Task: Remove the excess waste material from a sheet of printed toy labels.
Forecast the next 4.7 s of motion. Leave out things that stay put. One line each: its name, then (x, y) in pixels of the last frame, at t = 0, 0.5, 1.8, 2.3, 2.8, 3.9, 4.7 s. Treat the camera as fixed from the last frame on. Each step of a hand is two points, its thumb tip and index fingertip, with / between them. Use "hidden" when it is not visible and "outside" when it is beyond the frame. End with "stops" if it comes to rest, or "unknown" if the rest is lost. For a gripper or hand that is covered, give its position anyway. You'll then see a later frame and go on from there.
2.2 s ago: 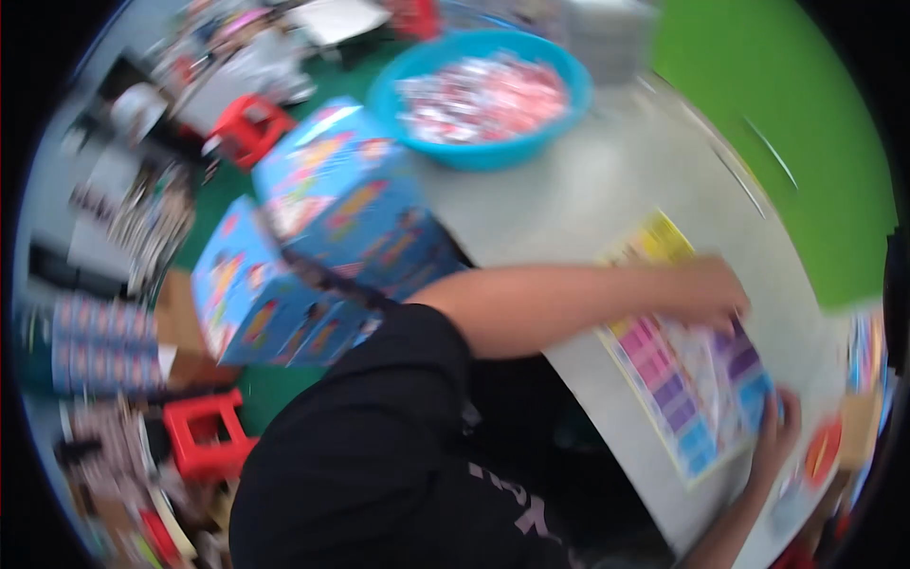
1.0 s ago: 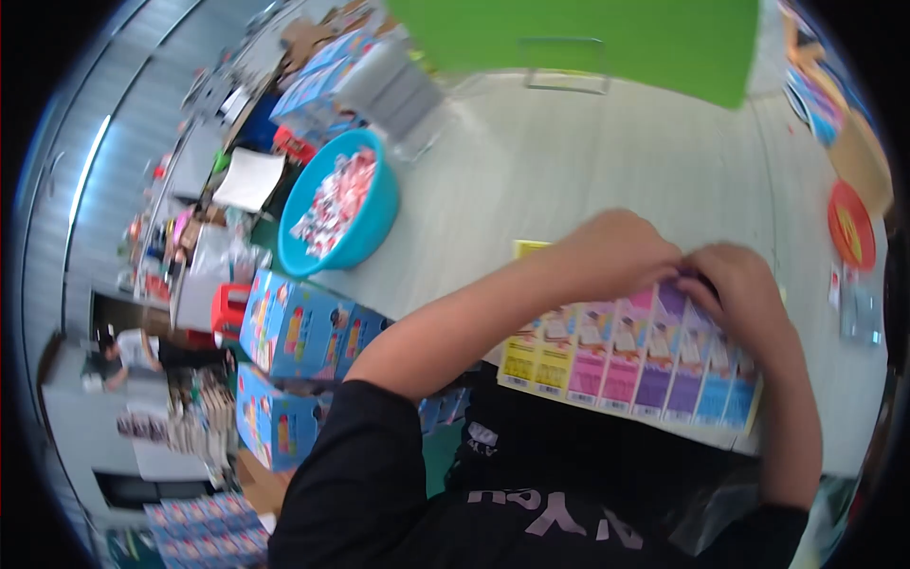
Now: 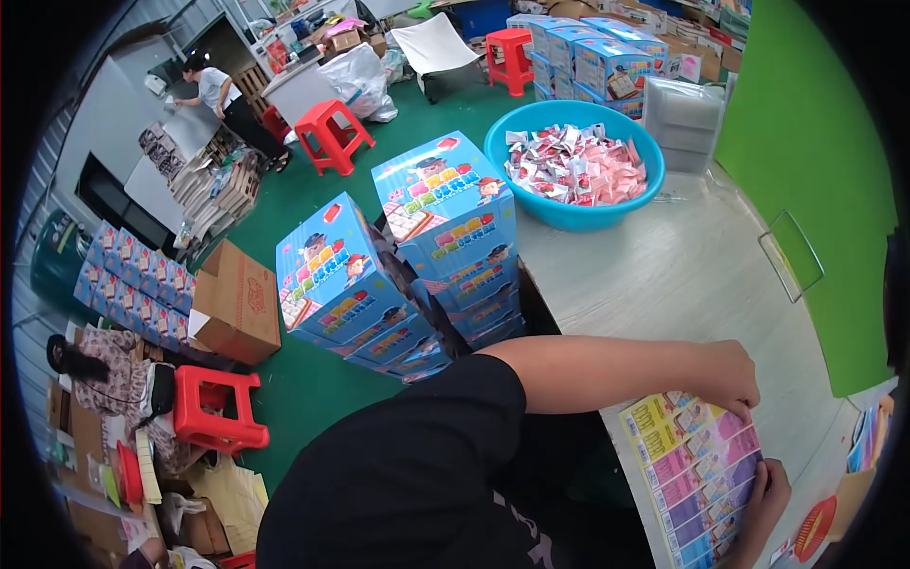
sheet of colorful toy labels: (697, 477) (689, 479) (684, 483) (681, 486) (684, 481) (698, 450) (697, 455)
left hand: (741, 422)/(733, 408) (731, 422)/(722, 403) (727, 445)/(722, 427) (735, 440)/(730, 422) (733, 431)/(725, 413) (732, 327)/(725, 321) (688, 452)/(729, 429)
right hand: (766, 465)/(763, 469) (759, 468)/(756, 471) (735, 451)/(740, 451) (743, 448)/(744, 452) (746, 479)/(747, 486) (753, 477)/(749, 484) (749, 472)/(746, 478)

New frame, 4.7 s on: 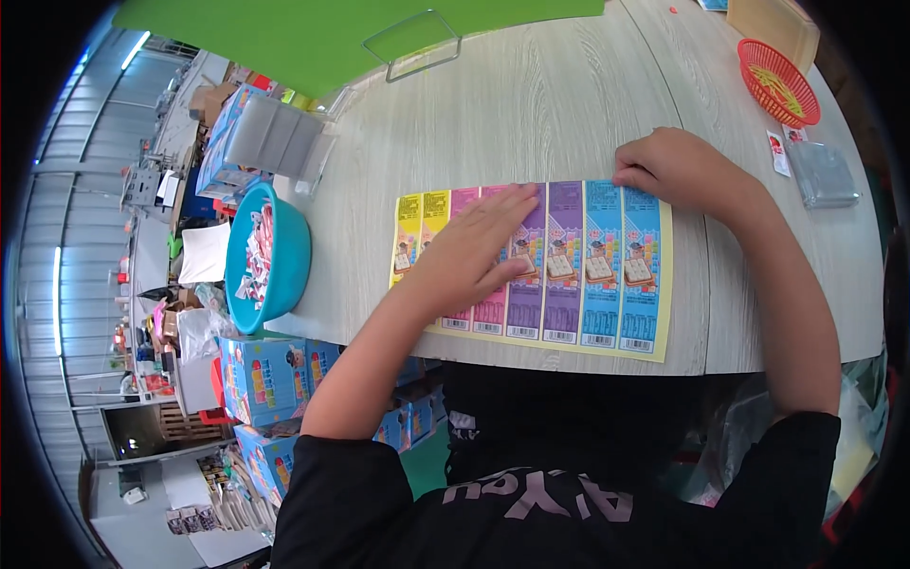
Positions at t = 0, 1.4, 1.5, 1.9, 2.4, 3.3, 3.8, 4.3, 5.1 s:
sheet of colorful toy labels: (525, 265) (509, 247) (509, 247) (509, 247) (509, 247) (509, 247) (509, 247) (500, 240) (474, 199)
left hand: (527, 267)/(532, 199) (474, 223)/(452, 166) (472, 223)/(450, 167) (472, 218)/(447, 163) (471, 217)/(440, 161) (433, 226)/(409, 175) (404, 242)/(396, 190) (546, 260)/(549, 195) (598, 300)/(586, 234)
right hand: (619, 177)/(631, 180) (593, 186)/(546, 160) (552, 185)/(508, 161) (486, 213)/(454, 177) (513, 200)/(483, 166) (635, 192)/(611, 155) (619, 193)/(607, 158) (609, 208)/(604, 181) (604, 240)/(595, 228)

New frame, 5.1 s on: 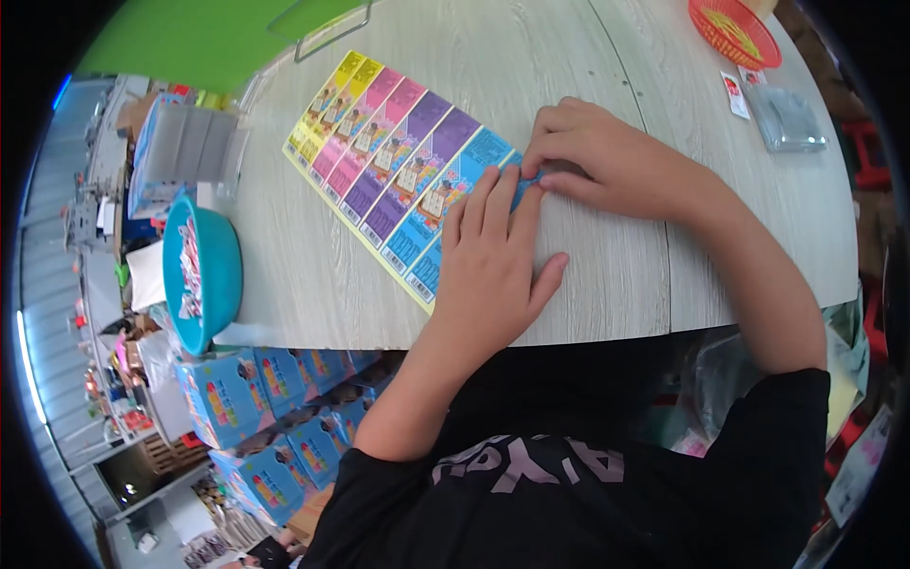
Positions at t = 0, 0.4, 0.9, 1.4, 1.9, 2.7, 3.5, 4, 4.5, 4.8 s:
sheet of colorful toy labels: (401, 168) (400, 176) (384, 184) (384, 184) (384, 184) (384, 184) (384, 184) (384, 175) (429, 176) (423, 154)
left hand: (556, 260)/(533, 189) (573, 258)/(541, 185) (587, 249)/(545, 175) (596, 244)/(544, 169) (606, 238)/(550, 164) (634, 238)/(584, 159) (637, 231)/(612, 170) (598, 253)/(595, 215) (451, 205)/(457, 177) (369, 98)/(382, 88)
right hand: (554, 194)/(542, 181) (555, 165)/(516, 122) (541, 132)/(509, 82) (465, 96)/(441, 58) (392, 84)/(374, 59) (305, 105)/(296, 84) (411, 98)/(397, 79) (422, 118)/(400, 92) (420, 152)/(395, 136) (403, 151)/(394, 152)

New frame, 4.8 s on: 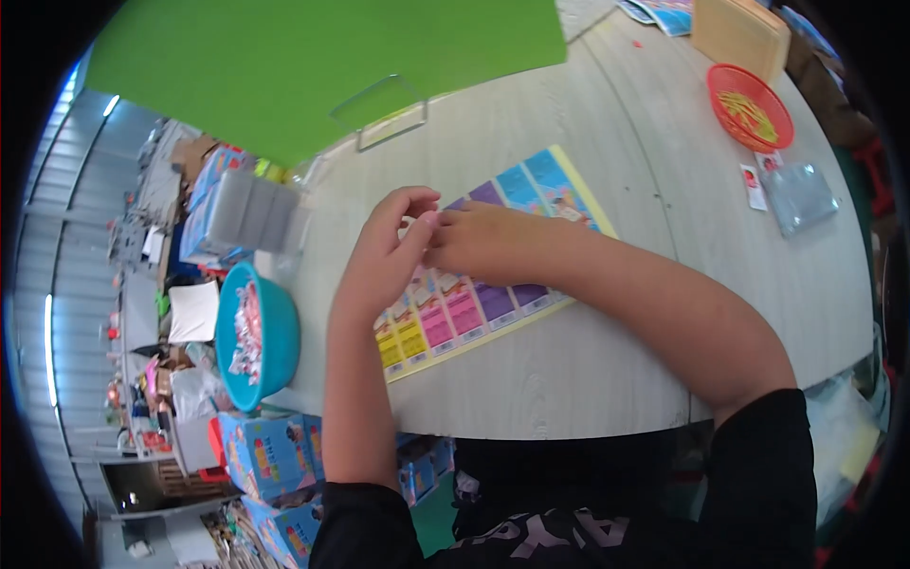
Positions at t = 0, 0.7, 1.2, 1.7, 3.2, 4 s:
sheet of colorful toy labels: (469, 260) (490, 280) (497, 279) (493, 275) (484, 271) (473, 266)
left hand: (427, 215)/(437, 204) (494, 242)/(479, 202) (499, 243)/(484, 203) (495, 243)/(481, 204) (482, 238)/(466, 202) (466, 228)/(443, 197)
right hand: (453, 261)/(445, 260) (579, 188)/(562, 159) (589, 192)/(569, 157) (586, 192)/(568, 159) (587, 173)/(570, 146) (615, 175)/(613, 168)

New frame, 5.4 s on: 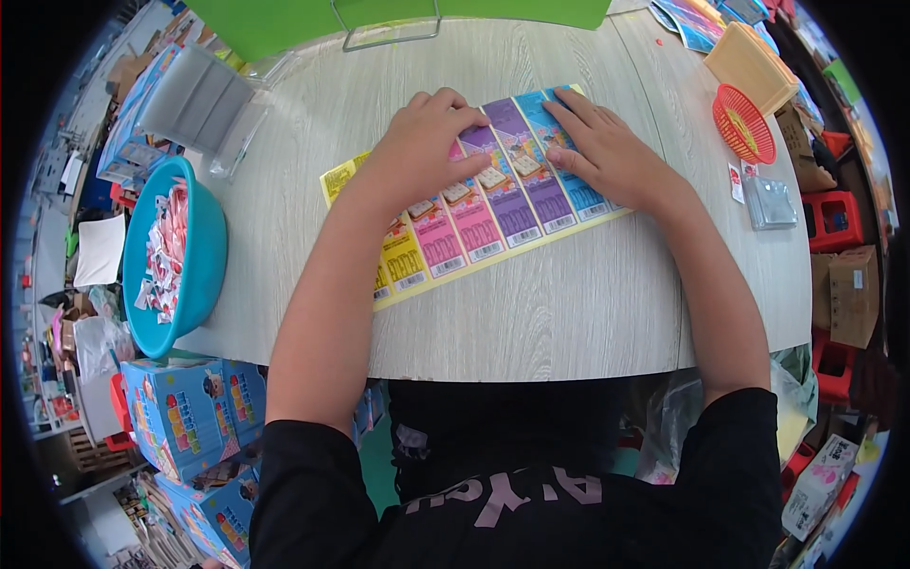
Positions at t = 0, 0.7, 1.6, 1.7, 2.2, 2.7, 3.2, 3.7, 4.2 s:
sheet of colorful toy labels: (471, 189) (512, 205) (522, 202) (522, 201) (526, 200) (452, 153) (532, 215) (510, 195) (558, 203)
left hand: (484, 160)/(480, 123) (514, 183)/(536, 159) (527, 181)/(523, 156) (527, 179)/(523, 152) (542, 184)/(536, 152) (462, 122)/(440, 101) (528, 195)/(532, 159) (517, 170)/(509, 131) (509, 174)/(504, 132)
right hand: (550, 152)/(553, 101) (566, 145)/(555, 116) (579, 147)/(575, 130) (581, 147)/(576, 130) (596, 143)/(590, 133) (590, 125)/(594, 114) (583, 148)/(576, 132) (537, 167)/(532, 107) (570, 148)/(552, 109)

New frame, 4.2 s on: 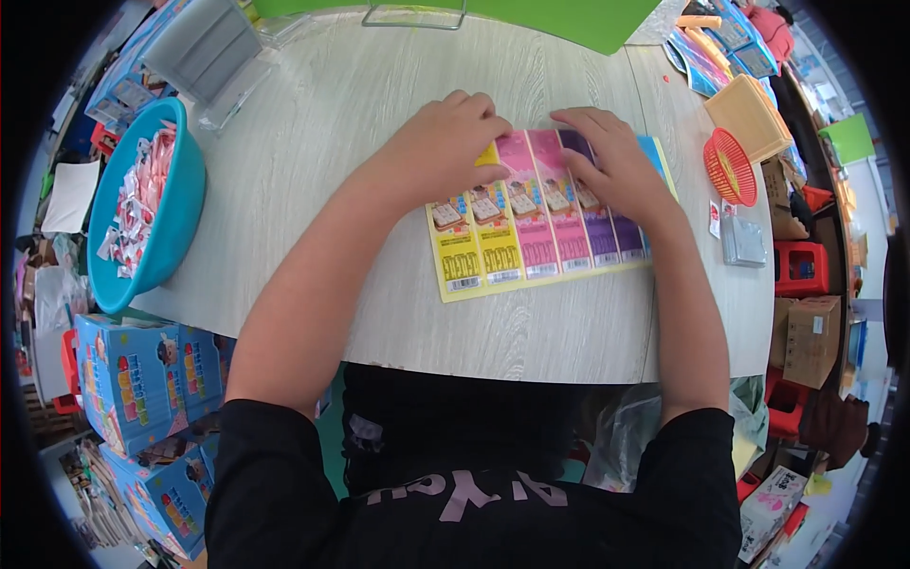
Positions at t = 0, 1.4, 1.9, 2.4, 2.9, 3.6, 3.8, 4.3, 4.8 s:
sheet of colorful toy labels: (545, 209) (559, 221) (552, 216) (549, 212) (546, 215) (543, 216) (543, 214) (496, 143) (553, 212)
left hand: (502, 174)/(504, 133) (506, 192)/(508, 145) (501, 183)/(518, 139) (501, 176)/(516, 137) (500, 179)/(513, 139) (501, 175)/(512, 135) (501, 171)/(513, 133) (448, 113)/(450, 80) (510, 171)/(529, 142)
right hand: (565, 159)/(554, 119) (553, 174)/(548, 141) (552, 171)/(546, 136) (553, 166)/(548, 133) (552, 169)/(548, 138) (551, 161)/(546, 135) (557, 150)/(563, 138) (585, 135)/(587, 128) (559, 156)/(560, 133)

